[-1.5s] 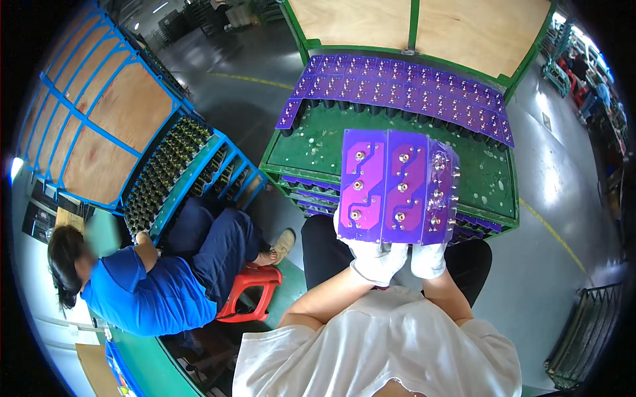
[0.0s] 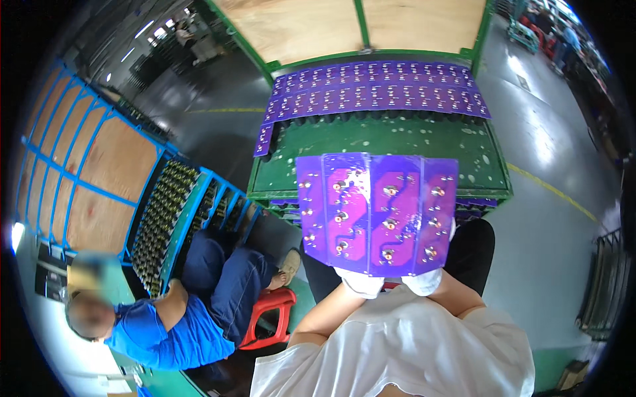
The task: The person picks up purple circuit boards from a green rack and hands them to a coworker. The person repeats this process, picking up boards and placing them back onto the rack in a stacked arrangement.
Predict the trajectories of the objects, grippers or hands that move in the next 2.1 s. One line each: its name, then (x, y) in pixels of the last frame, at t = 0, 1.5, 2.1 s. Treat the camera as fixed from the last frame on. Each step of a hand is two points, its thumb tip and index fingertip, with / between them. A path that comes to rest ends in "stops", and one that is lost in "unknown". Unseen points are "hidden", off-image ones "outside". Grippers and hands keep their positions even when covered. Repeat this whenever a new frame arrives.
bunch of purple circuit boards: (376, 213) (295, 217) (258, 238)
right hand: (397, 241)/(414, 205) (303, 263)/(316, 206) (279, 276)/(273, 216)

